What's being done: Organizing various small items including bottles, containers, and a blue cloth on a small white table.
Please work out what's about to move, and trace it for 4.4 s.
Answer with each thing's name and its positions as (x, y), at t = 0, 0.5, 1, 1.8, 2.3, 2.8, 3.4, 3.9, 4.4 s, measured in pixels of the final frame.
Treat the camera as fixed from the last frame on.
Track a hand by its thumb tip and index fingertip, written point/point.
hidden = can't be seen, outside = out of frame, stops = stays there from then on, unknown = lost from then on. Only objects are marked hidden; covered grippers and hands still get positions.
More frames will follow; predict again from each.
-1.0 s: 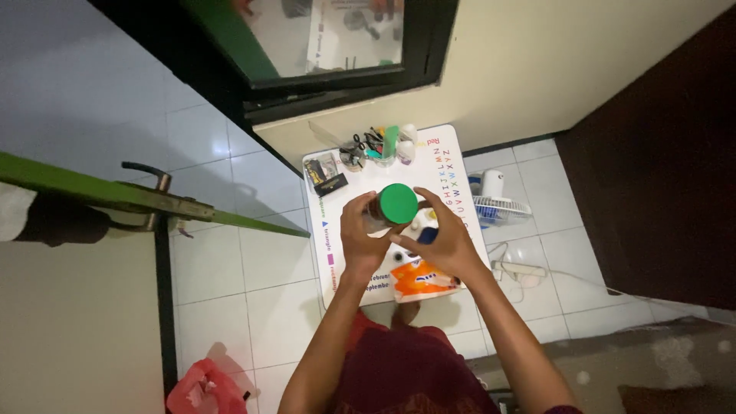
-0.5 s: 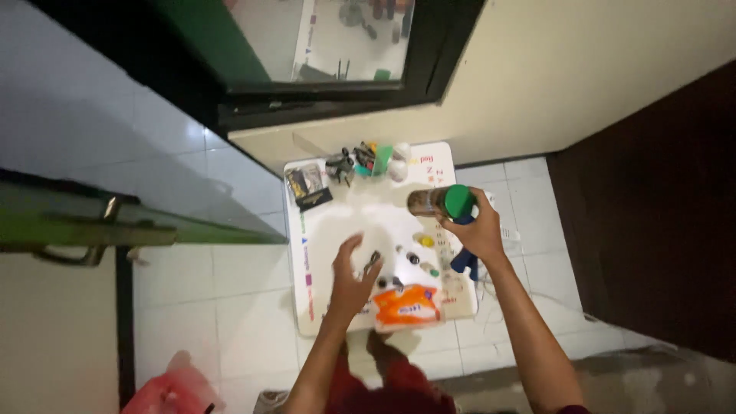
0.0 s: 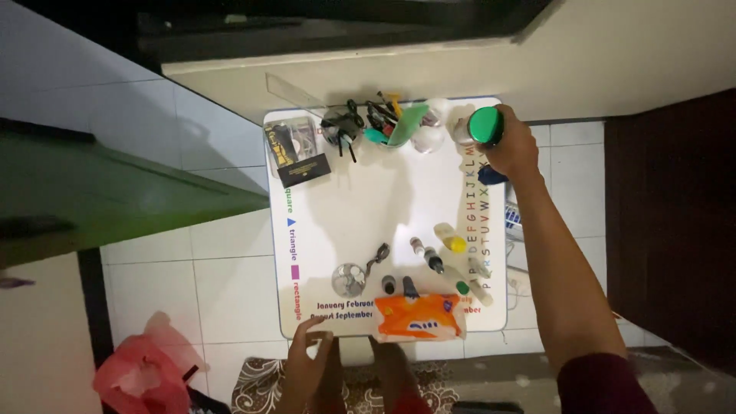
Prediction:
jar with green lid: (478, 128) (477, 118) (472, 119) (474, 120) (474, 120) (474, 120) (474, 120) (454, 111) (437, 114)
dark blue cloth: (491, 174) (492, 168) (486, 169) (466, 180) (441, 160) (490, 193) (522, 198) (475, 151) (464, 148)
small white bottle: (434, 116) (434, 116) (434, 116) (434, 116) hidden hidden hidden (433, 186) (435, 189)
small white bottle: (427, 139) (427, 139) (427, 139) (427, 139) (441, 144) (474, 174) stops
left hand: (329, 333)/(323, 318) (339, 328)/(336, 317) (341, 327)/(339, 317) (429, 202)/(430, 188) (439, 97)/(447, 103) (440, 106)/(448, 119) (429, 187)/(438, 179) (416, 202)/(435, 183) (422, 196)/(435, 182)
right hand: (479, 148)/(496, 108) (480, 143)/(493, 89) (464, 143)/(490, 91) (458, 172)/(463, 148) (444, 149)/(445, 131) (482, 182)/(490, 167) (501, 166)/(515, 149) (445, 126)/(459, 94) (430, 141)/(458, 80)

